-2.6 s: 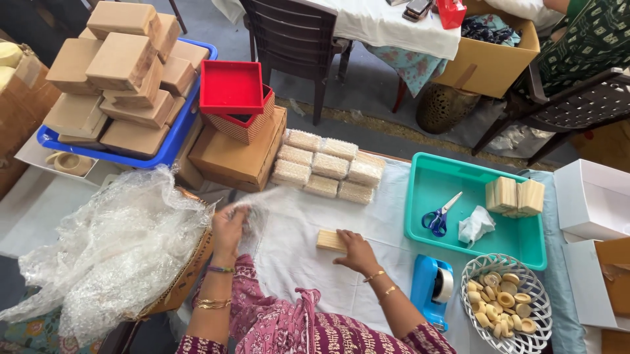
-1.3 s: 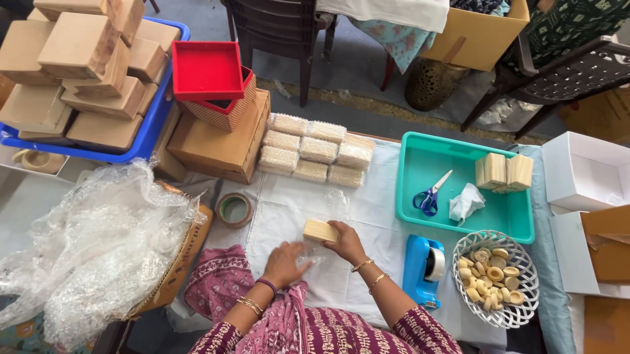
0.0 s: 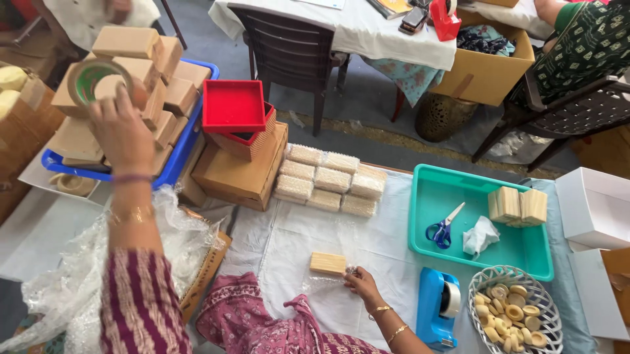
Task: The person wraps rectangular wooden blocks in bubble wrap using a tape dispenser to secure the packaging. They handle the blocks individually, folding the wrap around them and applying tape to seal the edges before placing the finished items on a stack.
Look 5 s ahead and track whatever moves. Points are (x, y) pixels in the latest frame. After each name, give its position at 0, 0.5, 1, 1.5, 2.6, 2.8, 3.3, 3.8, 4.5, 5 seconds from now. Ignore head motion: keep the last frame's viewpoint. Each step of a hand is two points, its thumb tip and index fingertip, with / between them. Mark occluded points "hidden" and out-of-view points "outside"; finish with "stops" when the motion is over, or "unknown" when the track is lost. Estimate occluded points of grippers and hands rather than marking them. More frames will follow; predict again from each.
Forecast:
rectangular wooden block: (328, 264) (328, 264) (344, 265) (346, 266) (344, 272) (344, 270) (349, 270) (345, 271) stops
small bubble wrap sheet: (330, 265) (331, 260) (341, 281) (348, 273) (346, 258) stops
brown packing tape roll: (104, 86) (111, 70) hidden hidden hidden hidden hidden hidden hidden hidden
left hand: (143, 115)/(125, 92) (321, 244)/(332, 227) (339, 268)/(354, 252) (350, 284)/(353, 247) (338, 260)/(332, 257) (338, 254)/(333, 248) (342, 279)/(347, 262) (336, 281)/(342, 262) stops
right hand: (343, 273)/(346, 272) (348, 273)/(351, 271) (348, 287)/(349, 289) (358, 289)/(361, 282) (358, 260)/(360, 261) (359, 261)/(358, 265) (369, 265)/(378, 251) (352, 282)/(352, 263) (397, 292)/(406, 281) (446, 331)/(447, 332)

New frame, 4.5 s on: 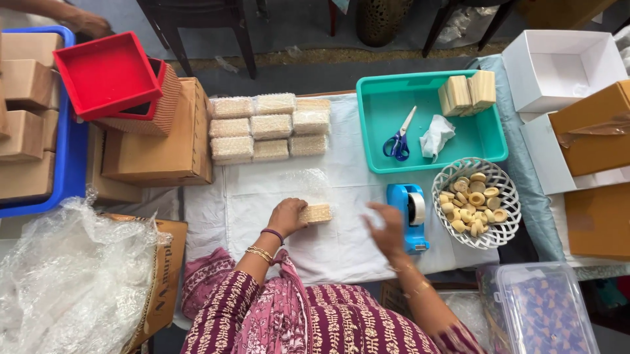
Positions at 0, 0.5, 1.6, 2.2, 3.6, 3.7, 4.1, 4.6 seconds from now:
rectangular wooden block: (314, 213) (314, 213) (316, 211) (312, 211) (312, 208) (311, 207) (313, 200) (310, 196)
left hand: (307, 224)/(305, 207) (307, 226)/(303, 206) (309, 225)/(306, 206) (307, 224)/(307, 208) (307, 221)/(305, 201) (307, 220)/(304, 200) (312, 214)/(304, 199) (308, 205)/(291, 163)
right hand: (364, 218)/(370, 205) (418, 235)/(419, 236) (426, 262)/(427, 262) (320, 212)/(323, 212) (317, 189)/(318, 187) (323, 185)/(325, 179) (320, 185)/(322, 181) (321, 206)/(316, 188)

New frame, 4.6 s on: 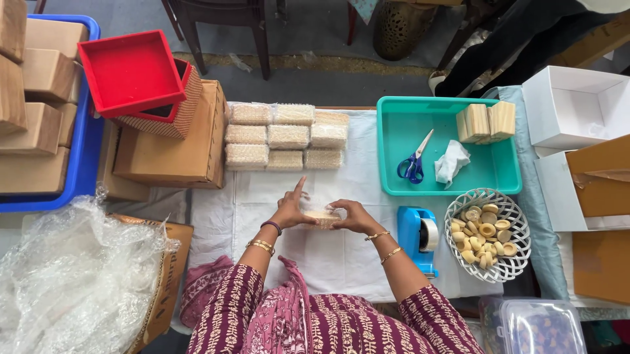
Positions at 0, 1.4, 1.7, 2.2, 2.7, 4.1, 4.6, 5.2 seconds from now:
left hand: (318, 225)/(305, 179) (313, 218)/(310, 215) (314, 217)/(321, 203) (312, 224)/(322, 211) stops
right hand: (332, 228)/(328, 208) (331, 212)/(327, 208) (335, 215)/(330, 214) (432, 254)/(436, 252) (431, 267)/(433, 266) (435, 280)/(433, 279) (346, 229)/(348, 232) (328, 208)/(347, 207)

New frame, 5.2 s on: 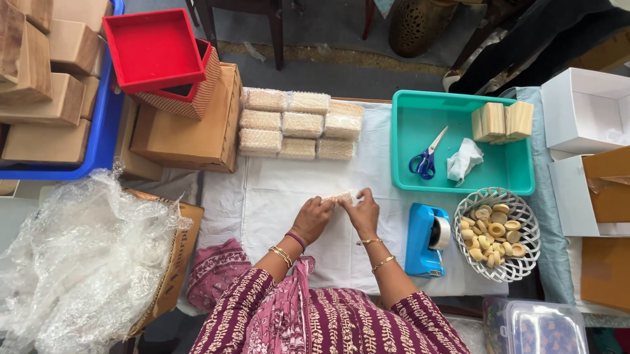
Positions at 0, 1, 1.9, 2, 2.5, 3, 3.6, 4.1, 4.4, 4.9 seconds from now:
rectangular wooden block: (338, 201) (325, 205) (334, 197) stops
small bubble wrap sheet: (338, 200) (325, 205) (335, 197) stops
blue tape dispenser: (428, 240) (428, 240) (428, 240) (428, 240) (428, 240) (428, 240) (428, 240) (428, 240) (428, 240) (412, 238)
left hand: (326, 214)/(333, 203) (321, 216)/(318, 193) (320, 208)/(322, 204) (320, 208)/(322, 204) (318, 207)/(321, 203) (321, 207)/(323, 201) (323, 206)/(325, 196) (323, 204)/(326, 198) (332, 208)/(325, 196) (332, 210)/(323, 187)
right hand: (340, 201)/(358, 201) (342, 210)/(337, 192) (439, 264)/(443, 265) (441, 266)/(445, 268) (431, 279)/(433, 279) (352, 250)/(353, 249) (328, 198)/(333, 199) (329, 201)/(347, 207) (350, 227)/(367, 209) (398, 247)/(444, 233)

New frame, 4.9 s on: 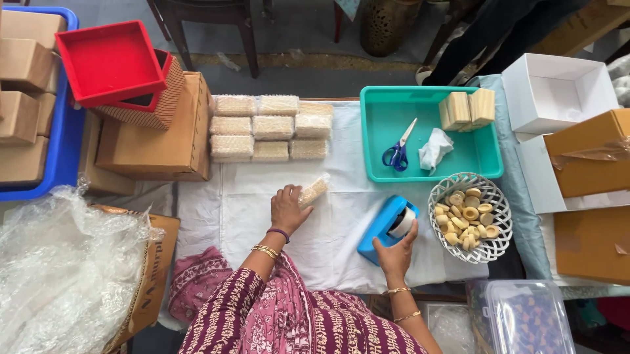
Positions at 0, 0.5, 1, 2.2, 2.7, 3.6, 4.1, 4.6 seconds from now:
blue tape dispenser: (389, 228) (389, 229) (390, 227) (389, 228) (389, 228) (404, 235) (400, 218) (401, 215)
left hand: (310, 207)/(300, 186) (308, 209)/(302, 191) (369, 249)/(373, 225) (351, 245)/(354, 229) (307, 201)/(306, 187) (343, 307)/(349, 305) (338, 308)/(341, 306) (352, 244)/(361, 244)
right hand: (376, 239)/(419, 221) (386, 257)/(406, 238) (393, 242)/(392, 243) (405, 282)/(407, 276) (397, 281)/(413, 257) (405, 257)/(447, 242) (392, 243)/(428, 234) (344, 276)/(362, 237)

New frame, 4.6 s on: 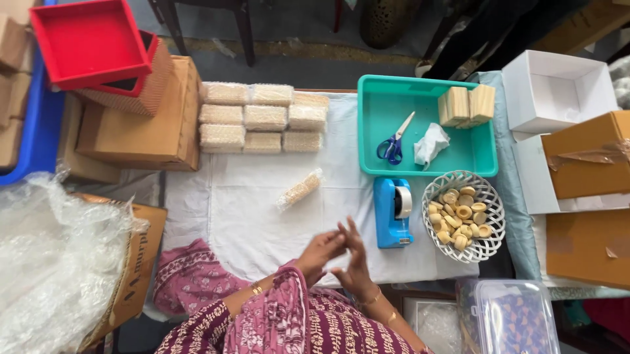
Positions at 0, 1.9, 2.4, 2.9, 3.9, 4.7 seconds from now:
rectangular wooden block: (300, 190) (306, 169) (295, 173) (326, 195) (310, 184) (310, 183)
small bubble wrap sheet: (300, 190) (307, 166) (295, 171) (326, 195) (310, 184) (310, 183)
left hand: (343, 238)/(352, 238) outside/(124, 343) (312, 203)/(300, 180) (319, 215)/(316, 179) (293, 181)/(305, 170) (309, 188)/(303, 185)
right hand: (334, 272)/(353, 232) (314, 175)/(329, 149) (294, 198)/(323, 173) (324, 207)/(333, 175) (312, 191)/(312, 180) (315, 189)/(314, 185)

